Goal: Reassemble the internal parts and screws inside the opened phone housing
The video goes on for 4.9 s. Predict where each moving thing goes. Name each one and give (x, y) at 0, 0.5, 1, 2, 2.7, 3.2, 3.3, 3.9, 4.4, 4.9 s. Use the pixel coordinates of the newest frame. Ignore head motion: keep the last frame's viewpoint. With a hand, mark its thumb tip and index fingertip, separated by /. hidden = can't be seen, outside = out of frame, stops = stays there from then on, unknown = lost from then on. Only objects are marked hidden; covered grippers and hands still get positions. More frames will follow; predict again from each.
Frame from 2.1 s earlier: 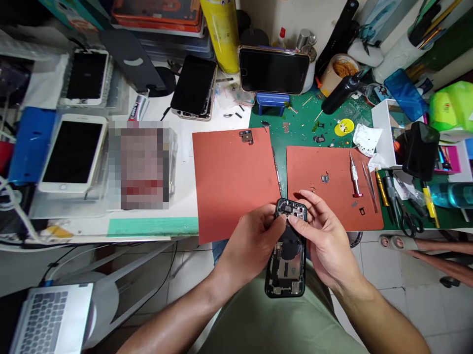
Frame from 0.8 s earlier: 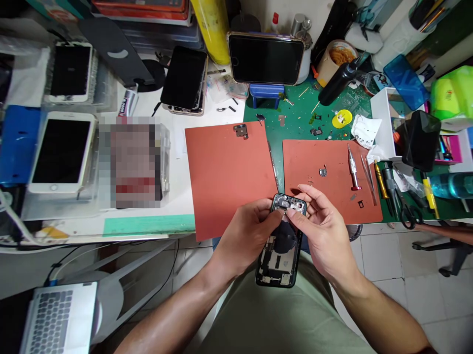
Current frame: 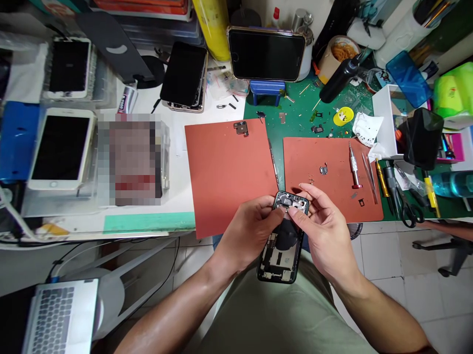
left hand: (292, 207)/(288, 218) (292, 207)/(290, 216) (290, 206)/(286, 218) (291, 207)/(290, 214) (295, 206)/(294, 207) (294, 208)/(297, 211) (295, 209)/(297, 211) (296, 211)/(289, 223) (297, 210)/(292, 219) (298, 208)/(295, 212)

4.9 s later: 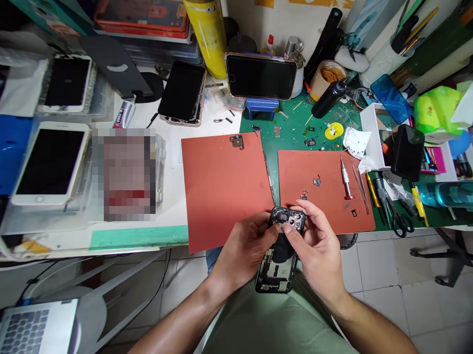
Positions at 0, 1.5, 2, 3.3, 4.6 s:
opened phone housing: (279, 250) (281, 251) (281, 249) (283, 248) (275, 231)
left hand: (292, 223)/(290, 225) (287, 224)/(283, 237) (286, 223)/(284, 233) (288, 225)/(291, 228) (278, 207)/(276, 202)
right hand: (287, 224)/(298, 203) (285, 224)/(297, 202) (288, 225)/(300, 202) (289, 223)/(303, 199) (289, 244)/(279, 238)

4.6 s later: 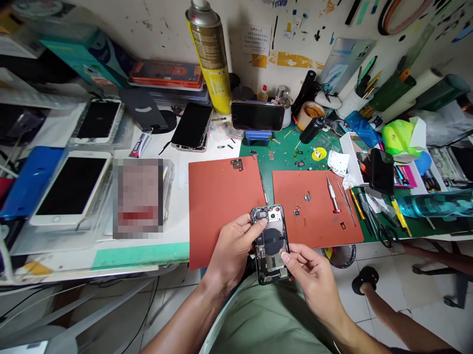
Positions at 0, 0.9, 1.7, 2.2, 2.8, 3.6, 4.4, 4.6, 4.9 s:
opened phone housing: (271, 244) (253, 217) (243, 210) stops
small metal bracket: (307, 197) (307, 197) (307, 197) (309, 197) (291, 211) (236, 224) stops
left hand: (273, 219)/(271, 216) (244, 197)/(250, 194) (223, 241)/(224, 234) (228, 239)/(231, 223) (232, 244)/(237, 234) (230, 247)/(236, 235) stops
right hand: (284, 254)/(275, 251) (249, 243)/(271, 217) (278, 227)/(284, 215) (308, 195)/(311, 197) (290, 210)/(298, 209) (232, 221)/(240, 233) (235, 221)/(242, 234) stops

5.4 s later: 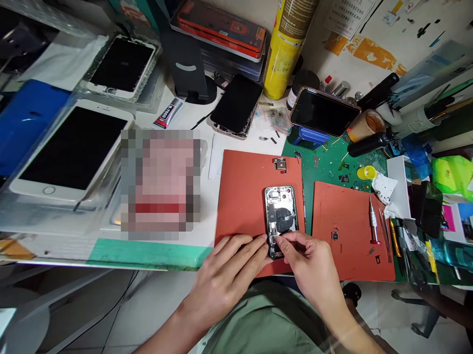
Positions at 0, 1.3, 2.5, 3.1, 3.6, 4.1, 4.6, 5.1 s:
left hand: (262, 260)/(270, 249) (266, 258)/(274, 242) (269, 258)/(276, 237) stops
right hand: (277, 235)/(273, 246) (279, 236)/(274, 244) (278, 229)/(273, 236) stops

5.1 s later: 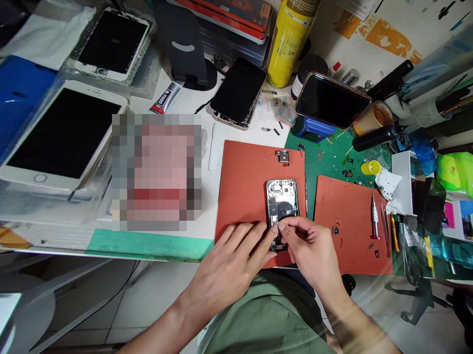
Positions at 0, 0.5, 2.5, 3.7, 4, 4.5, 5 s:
silver precision screwdriver with red cap: (375, 216) (375, 216) (378, 217) (386, 234) (382, 231) (327, 249) (306, 250)
left hand: (268, 251)/(277, 228) (266, 250)/(278, 239) unknown
right hand: (279, 221)/(274, 228) (303, 246)/(300, 248) (380, 221)/(374, 222) (368, 233)/(398, 226) (366, 231)/(393, 224) (328, 247)/(343, 235) (307, 246)/(320, 233)

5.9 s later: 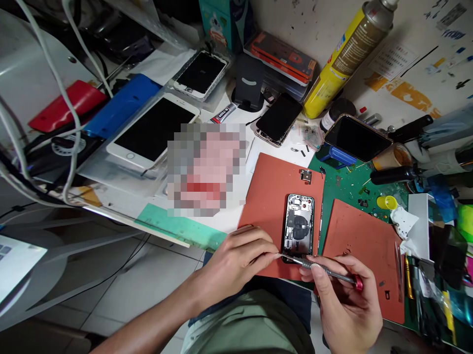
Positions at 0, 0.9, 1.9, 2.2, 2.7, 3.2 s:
silver precision screwdriver with red cap: (325, 270) (335, 269) (319, 254) (314, 253) (309, 253) (309, 251)
left hand: (273, 253)/(280, 259) (282, 271)/(288, 259) (275, 264)/(283, 256) (275, 264)/(271, 269) (276, 267)/(277, 264) (276, 267)/(276, 266)
right hand: (317, 269)/(338, 264) (323, 267)/(351, 258) (310, 250)/(315, 241) (305, 252)/(305, 243) (304, 254)/(296, 246) (306, 253)/(294, 245)

